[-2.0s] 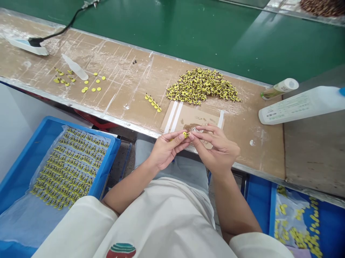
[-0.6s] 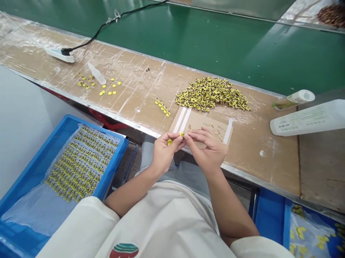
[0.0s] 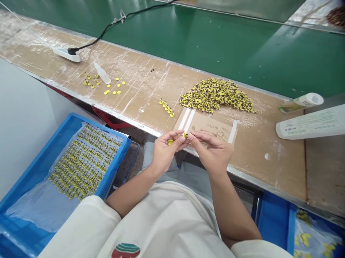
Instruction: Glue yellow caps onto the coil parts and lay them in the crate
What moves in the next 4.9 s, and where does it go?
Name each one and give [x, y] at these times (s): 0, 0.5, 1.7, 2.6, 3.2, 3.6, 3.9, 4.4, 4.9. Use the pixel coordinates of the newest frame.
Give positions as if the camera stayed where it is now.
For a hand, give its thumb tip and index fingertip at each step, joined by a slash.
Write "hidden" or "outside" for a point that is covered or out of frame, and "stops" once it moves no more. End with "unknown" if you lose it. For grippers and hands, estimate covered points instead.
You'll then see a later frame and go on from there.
coil part with yellow cap: [185, 135] [184, 137] [180, 135] [180, 134] [180, 136] [177, 134] [179, 123] [174, 118] [173, 119]
bunch of yellow caps: [170, 142] [169, 145] [166, 143] [165, 141] [165, 141] [162, 141] [154, 139] [145, 137] [146, 137]
left hand: [185, 139]/[184, 132] [185, 141]/[185, 133] [180, 139]/[179, 134] [179, 138]/[178, 134] [179, 139]/[178, 134] [176, 139]/[174, 132] [155, 129]/[160, 126] [143, 127]/[149, 123] [143, 126]/[150, 122]
right hand: [191, 138]/[193, 134] [189, 138]/[193, 134] [185, 137]/[188, 134] [185, 137]/[187, 134] [184, 138]/[186, 135] [182, 135]/[185, 131] [183, 124]/[184, 120] [173, 118]/[175, 114] [170, 124]/[172, 118]

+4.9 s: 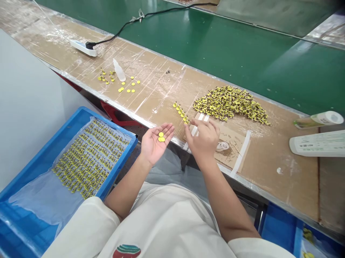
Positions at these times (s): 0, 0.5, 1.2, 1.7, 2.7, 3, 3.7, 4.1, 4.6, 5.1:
round yellow cap: [161, 134] [167, 137] [190, 142] [194, 143] [202, 145] [192, 142] [187, 138] [188, 138] [188, 139] [209, 142]
yellow and black coil part: hidden hidden hidden hidden hidden hidden [245, 120] [246, 123] [252, 128] [239, 146]
bunch of yellow caps: [161, 139] [167, 142] [181, 145] hidden hidden hidden hidden hidden [180, 142] hidden
left hand: [159, 128]/[167, 124] [166, 131]/[174, 128] [193, 146]/[193, 137] [200, 150]/[202, 143] [200, 145]/[202, 141] [191, 142]/[192, 138] [188, 141]/[188, 135] [188, 141]/[188, 135] [189, 142]/[188, 135] [210, 144]/[210, 139]
right hand: [186, 128]/[188, 122] [172, 145]/[170, 140] [195, 143]/[195, 135] [204, 148]/[201, 137] [254, 125]/[256, 124] unknown

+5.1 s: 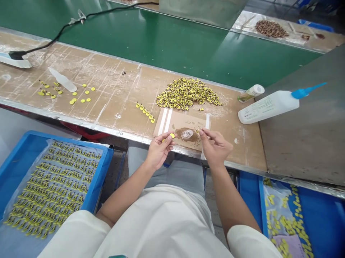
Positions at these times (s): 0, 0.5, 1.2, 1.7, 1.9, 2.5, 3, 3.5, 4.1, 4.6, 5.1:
yellow and black coil part: [198, 132] [193, 133] [192, 133] [192, 133] [192, 133] [193, 132] [192, 133] [195, 131] [179, 138] stops
right hand: [202, 133]/[203, 129] [196, 135]/[196, 131] [194, 135]/[194, 131] [195, 135]/[195, 132] [195, 135]/[194, 131] [197, 134]/[197, 131] [195, 135]/[194, 131] [198, 134]/[201, 131] [183, 140]/[186, 136] stops

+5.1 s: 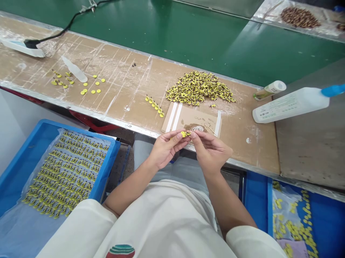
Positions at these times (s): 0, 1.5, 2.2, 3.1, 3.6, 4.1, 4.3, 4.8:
round yellow cap: [184, 134] [179, 133] [176, 132] [172, 134] [169, 134] [161, 135] [158, 133] [150, 127]
yellow and black coil part: [188, 134] [182, 134] [178, 132] [174, 134] [170, 134] [163, 135] [159, 134] [152, 126]
bunch of yellow caps: hidden [166, 142] [165, 139] [159, 141] [156, 141] [149, 143] [146, 142] [140, 137]
left hand: [182, 135]/[186, 130] [180, 137]/[181, 131] [178, 135]/[177, 133] [173, 137]/[171, 136] [169, 138]/[168, 133] [161, 138]/[161, 134] [158, 137]/[158, 133] [145, 131]/[148, 126]
right hand: [192, 136]/[196, 131] [185, 138]/[187, 135] [181, 135]/[183, 134] [177, 133]/[179, 130] [174, 133]/[176, 130] [165, 133]/[168, 130] [162, 132]/[164, 130] [154, 123]/[156, 121]

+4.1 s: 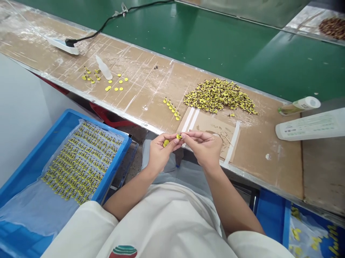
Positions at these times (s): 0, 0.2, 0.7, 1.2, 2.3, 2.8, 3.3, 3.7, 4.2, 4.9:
round yellow cap: [178, 137] [175, 135] [168, 128] [161, 103] stops
yellow and black coil part: [180, 137] [177, 135] [170, 127] [162, 102] stops
round yellow cap: hidden hidden hidden [135, 134] [147, 133] [172, 135] [189, 139] [185, 134] stops
bunch of yellow caps: [166, 143] [163, 141] [157, 136] [134, 138] [147, 136] [163, 138] hidden hidden hidden hidden
left hand: [179, 140]/[178, 136] [176, 139]/[175, 135] [163, 131]/[165, 127] [129, 126]/[139, 123] [140, 125]/[153, 123] [172, 138]/[174, 131] [190, 140]/[192, 135] [186, 134]/[185, 130] stops
right hand: [183, 136]/[185, 133] [180, 134]/[182, 132] [174, 125]/[175, 122] [160, 103]/[161, 102] [152, 137]/[150, 133] [175, 136]/[176, 126] [193, 142]/[190, 126] [224, 121]/[227, 117] [230, 115]/[232, 114] [239, 113]/[234, 112]

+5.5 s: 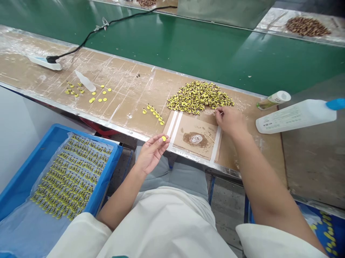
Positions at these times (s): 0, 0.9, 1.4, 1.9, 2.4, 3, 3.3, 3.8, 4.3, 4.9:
round yellow cap: [164, 138] [169, 139] [181, 138] [179, 138] [178, 138] [178, 138] [178, 138] [179, 140] stops
yellow and black coil part: [219, 112] [218, 116] [202, 137] [202, 137] [202, 137] [201, 139] [202, 139] [207, 140] [185, 141] [183, 142]
left hand: [163, 140]/[164, 135] [168, 141]/[168, 136] [181, 140]/[182, 135] [179, 140]/[180, 135] [177, 140]/[179, 135] [177, 139]/[178, 135] [177, 139]/[178, 135] [178, 141]/[180, 136] stops
right hand: [217, 113]/[216, 112] [223, 119]/[223, 112] [206, 140]/[206, 136] [204, 141]/[205, 138] [204, 141]/[205, 138] [203, 141]/[204, 138] [204, 141]/[204, 138] [210, 142]/[215, 138] [189, 143]/[193, 139] [187, 144]/[191, 140]

